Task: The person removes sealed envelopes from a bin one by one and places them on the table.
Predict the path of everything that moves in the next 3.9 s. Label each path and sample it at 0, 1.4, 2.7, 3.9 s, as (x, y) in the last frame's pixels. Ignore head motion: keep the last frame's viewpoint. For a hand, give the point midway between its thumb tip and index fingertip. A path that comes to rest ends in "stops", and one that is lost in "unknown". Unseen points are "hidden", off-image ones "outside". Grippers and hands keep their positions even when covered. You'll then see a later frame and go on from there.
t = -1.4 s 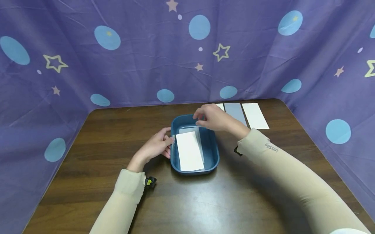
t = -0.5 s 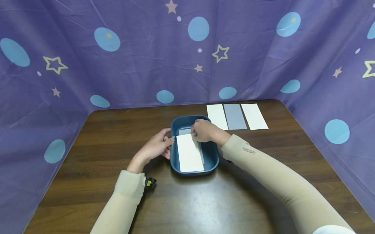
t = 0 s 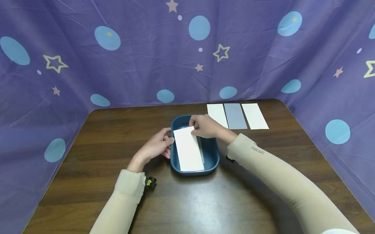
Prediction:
white envelope: (188, 149) (192, 137) (278, 111) (271, 116)
right hand: (187, 130) (194, 127) (281, 102) (275, 109)

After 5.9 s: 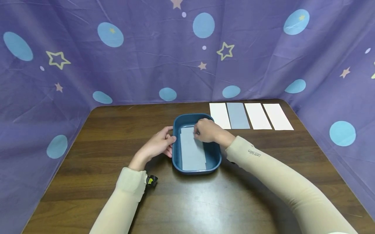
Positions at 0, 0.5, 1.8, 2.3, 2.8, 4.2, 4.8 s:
gray envelope: (193, 151) (192, 150) (193, 139) (225, 111) (231, 135) (226, 148) (225, 152)
right hand: (190, 134) (190, 133) (197, 127) (227, 99) (230, 120) (225, 134) (194, 134)

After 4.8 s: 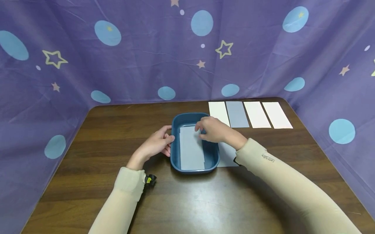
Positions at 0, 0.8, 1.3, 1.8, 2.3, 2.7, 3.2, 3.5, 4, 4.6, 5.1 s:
gray envelope: (192, 149) (191, 150) (191, 148) (190, 147) (190, 145) (189, 146) (189, 146) (189, 144) (214, 118) (248, 128) (251, 142)
right hand: (193, 133) (189, 133) (188, 129) (188, 129) (189, 126) (188, 127) (187, 129) (191, 128) (220, 105) (253, 115) (252, 130)

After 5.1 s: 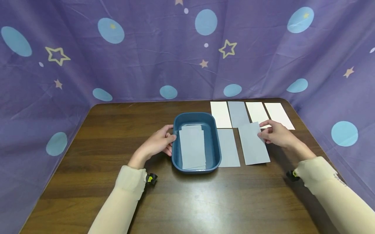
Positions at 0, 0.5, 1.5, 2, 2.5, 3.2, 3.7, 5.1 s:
gray envelope: (254, 143) (250, 147) (247, 148) stops
gray envelope: (192, 148) (192, 148) (192, 148) (192, 148) (192, 149) (190, 148) (190, 145) (255, 120)
right hand: (254, 130) (251, 136) (234, 119) (191, 133) (191, 132) (188, 130) (187, 128) (258, 112)

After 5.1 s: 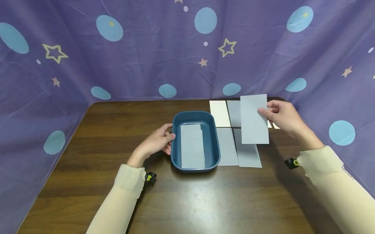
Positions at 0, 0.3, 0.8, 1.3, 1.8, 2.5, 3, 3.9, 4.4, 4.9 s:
gray envelope: (254, 119) (269, 129) (272, 141) (270, 147) (270, 148) (267, 144) stops
right hand: (257, 112) (269, 120) (269, 132) (271, 138) (270, 141) (212, 121) (190, 130) (191, 131) (188, 127) (193, 131)

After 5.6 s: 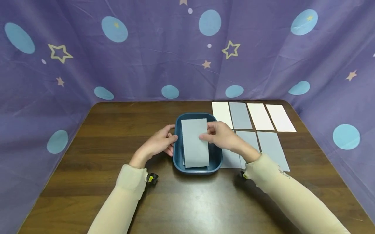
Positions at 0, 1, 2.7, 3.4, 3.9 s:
gray envelope: (195, 143) (293, 137) hidden (297, 153) (297, 153)
right hand: (202, 136) (290, 129) unknown

